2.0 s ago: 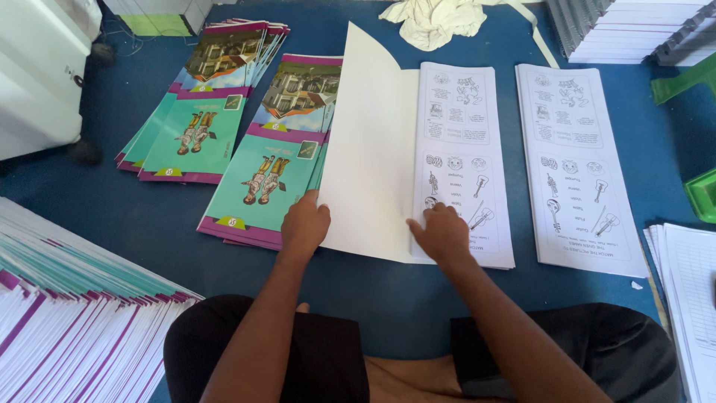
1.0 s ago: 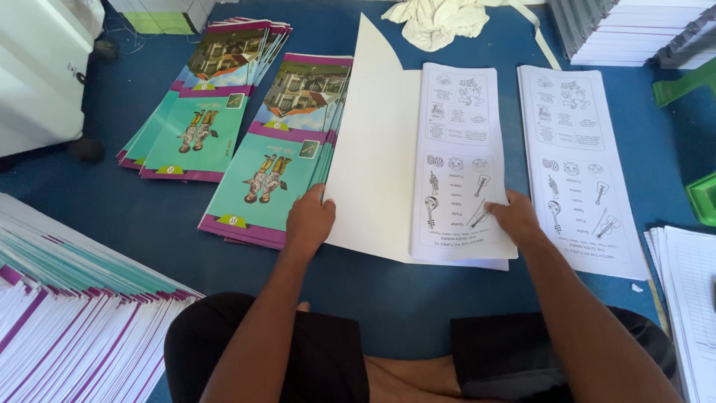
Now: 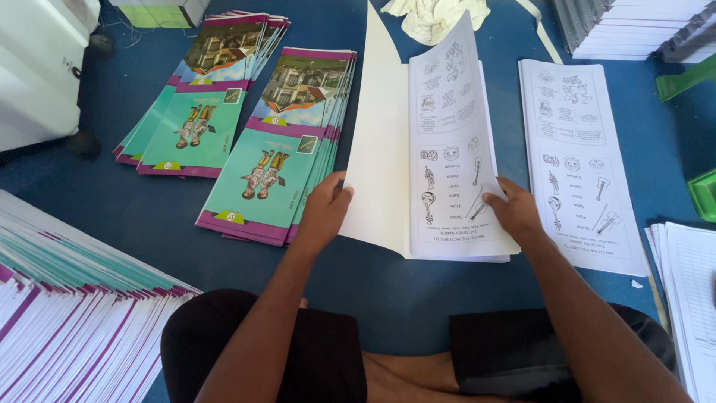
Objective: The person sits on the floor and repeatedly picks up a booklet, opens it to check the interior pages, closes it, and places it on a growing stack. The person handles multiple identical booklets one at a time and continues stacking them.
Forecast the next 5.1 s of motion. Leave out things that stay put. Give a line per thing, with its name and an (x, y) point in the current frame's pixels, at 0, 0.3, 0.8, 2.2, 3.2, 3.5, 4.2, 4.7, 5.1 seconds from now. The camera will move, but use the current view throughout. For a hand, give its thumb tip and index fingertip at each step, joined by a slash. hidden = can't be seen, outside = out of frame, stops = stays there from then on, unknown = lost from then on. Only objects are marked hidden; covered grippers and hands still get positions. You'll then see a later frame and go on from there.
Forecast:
teal and purple booklet cover: (392, 157) (390, 156) (414, 142) (435, 156) (456, 142) (465, 139) (468, 144) (447, 159) (444, 134)
bundle of printed inner pages: (452, 151) (448, 151) (461, 157) (465, 262) (477, 102) (482, 84) (486, 73) (534, 258) hidden
left hand: (350, 189)/(353, 176) (364, 187)/(368, 178) (399, 187)/(412, 193) (398, 209)/(403, 208) (416, 231)/(411, 227) (413, 231)/(415, 230) (413, 234)/(416, 232) (410, 207)/(414, 213) (387, 146)/(393, 145)
right hand: (485, 195)/(489, 181) (480, 195)/(485, 182) (472, 197)/(476, 188) (474, 204)/(475, 206) (477, 150)/(483, 140) (483, 149)/(493, 139) (487, 155)/(499, 138) (471, 165)/(468, 143) (480, 164)/(475, 137)

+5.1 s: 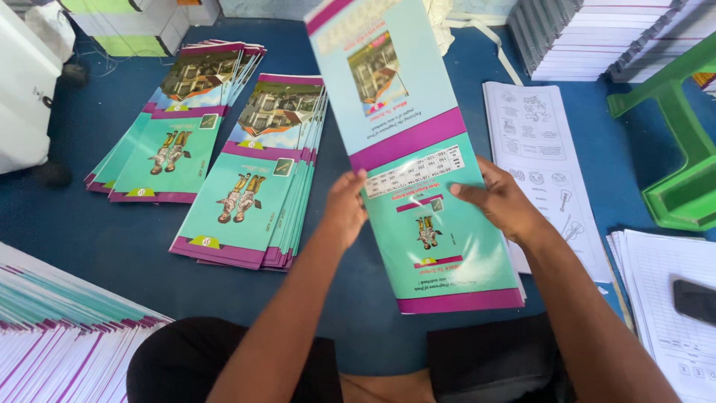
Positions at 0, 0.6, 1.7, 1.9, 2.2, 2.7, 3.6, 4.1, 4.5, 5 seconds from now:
teal and purple booklet cover: (416, 162) (431, 142) (432, 149) (431, 148) (428, 146) (426, 149) (369, 144) (245, 119) (85, 114) outside
left hand: (365, 174)/(370, 172) (388, 152)/(387, 142) (393, 166)/(395, 156) (395, 164)/(398, 156) (391, 164)/(394, 152) (388, 161)/(392, 153) (330, 176)/(307, 132) (152, 171)/(102, 104) outside outside
right hand: (450, 189)/(445, 164) (467, 162)/(469, 142) (465, 167)/(471, 142) (465, 164)/(471, 141) (462, 162)/(470, 140) (459, 178)/(462, 154) (426, 229)/(422, 197) (298, 221)/(289, 182) (113, 238)/(116, 191) outside

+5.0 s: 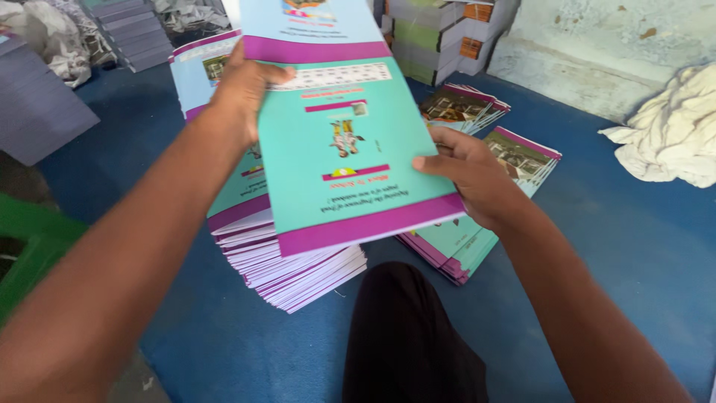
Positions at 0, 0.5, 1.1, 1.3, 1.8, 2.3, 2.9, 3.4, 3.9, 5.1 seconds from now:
teal and purple booklet cover: (324, 73) (248, 90) (247, 103) (243, 106) (245, 114) (253, 114) (371, 170) stops
teal and purple booklet cover: (509, 174) (509, 174) (509, 174) (509, 174) (509, 174) (509, 174) (509, 174) (509, 174) (509, 174) (541, 205)
left hand: (292, 75)/(282, 36) (217, 93)/(208, 64) (220, 110)/(208, 88) (218, 116)/(206, 97) (222, 126)/(206, 121) (229, 130)/(183, 97) (307, 115)/(308, 86) (445, 137)/(443, 112) (565, 201)/(564, 177) (515, 272)/(491, 233)
right hand: (419, 161)/(409, 140) (330, 153)/(330, 144) (318, 158)/(323, 153) (313, 161)/(319, 153) (312, 169)/(316, 140) (322, 153)/(330, 137) (408, 149)/(412, 138) (506, 186)/(507, 171) (615, 248)/(619, 234) (673, 376)/(685, 368)

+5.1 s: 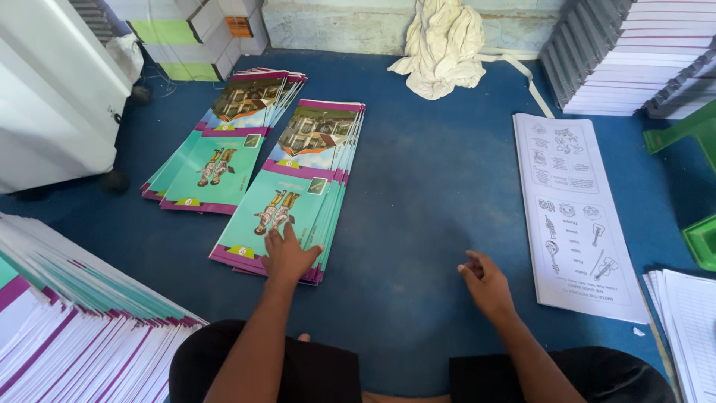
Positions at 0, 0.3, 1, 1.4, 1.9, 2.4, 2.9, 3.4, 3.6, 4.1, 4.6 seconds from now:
teal and purple booklet cover: (291, 182) (285, 178) (298, 181) (306, 177) (411, 158) (431, 197) (434, 203) (436, 201) (438, 200) (441, 189) (435, 189)
left hand: (320, 248)/(286, 220) (326, 246)/(280, 217) (315, 254)/(305, 241) (319, 242)/(318, 221) (371, 216)/(371, 189) (385, 237)/(391, 221) (399, 278)/(395, 256) (398, 280)/(388, 253) (405, 281)/(394, 254) (458, 292)/(441, 261) (446, 273)/(439, 239)
right hand: (461, 266)/(468, 251) (458, 267)/(465, 251) (454, 269)/(462, 254) (453, 272)/(460, 256) (453, 269)/(460, 256) (473, 254)/(462, 260) (473, 266)/(480, 256) (471, 263)/(485, 246) (478, 258)/(489, 239) (494, 242)/(480, 229) (467, 253)/(453, 236)

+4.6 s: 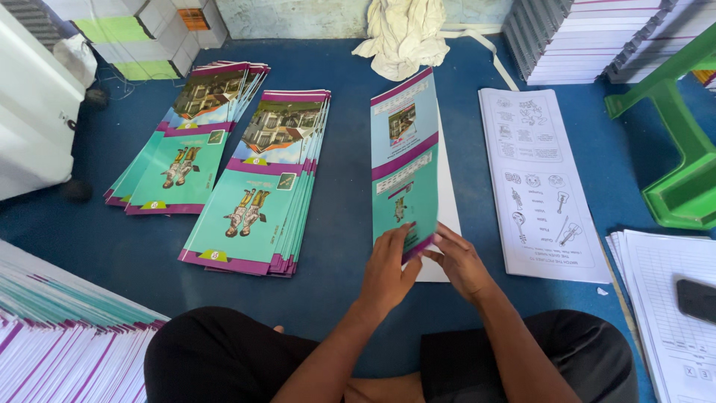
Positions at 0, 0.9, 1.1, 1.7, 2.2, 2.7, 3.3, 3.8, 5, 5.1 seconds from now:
teal and purple booklet cover: (405, 174) (409, 183) (407, 184) (372, 188) (369, 183) (371, 183) (368, 181) (369, 179) (358, 183) (354, 184)
bundle of printed inner pages: (536, 179) (536, 179) (536, 179) (536, 179) (536, 179) (536, 179) (532, 175) (534, 173) (425, 181) (418, 182)
left hand: (417, 257)/(407, 224) (371, 233)/(382, 193) (362, 230)/(366, 197) (310, 232)/(305, 196) (305, 243)/(293, 222) (304, 239)/(299, 215) (306, 230)/(300, 208) (308, 230)/(301, 209) (307, 229)/(307, 207) (306, 229)/(307, 207)
right hand: (436, 236)/(422, 219) (416, 279)/(421, 246) (416, 279)/(421, 246) (416, 279)/(420, 245) (416, 278)/(421, 245) (427, 260)/(439, 233) (496, 232)/(520, 210) (511, 219)/(519, 217) (400, 224)/(404, 225) (393, 227)/(397, 228)

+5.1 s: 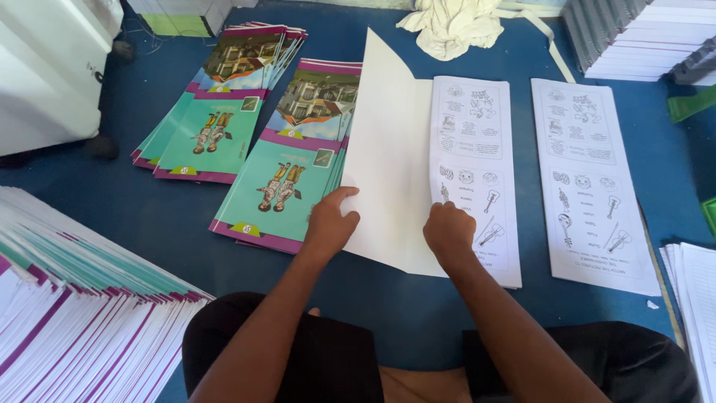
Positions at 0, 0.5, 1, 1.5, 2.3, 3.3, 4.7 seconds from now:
teal and purple booklet cover: (408, 170) (410, 171) (410, 172) (408, 170) (401, 169) (403, 167) (452, 171)
bundle of printed inner pages: (473, 175) (469, 176) (469, 178) (470, 175) (459, 168) (456, 169) (464, 277)
left hand: (353, 213)/(354, 189) (353, 214)/(335, 174) (354, 214)/(340, 178) (354, 214)/(341, 178) (373, 211)/(366, 175) (395, 209)/(392, 176) (415, 238)/(405, 223)
right hand: (436, 219)/(441, 221) (464, 226)/(493, 219) (500, 227)/(514, 226) (502, 212)/(506, 207) (496, 203)/(499, 193) (494, 200)/(499, 191) (497, 224)/(498, 219)

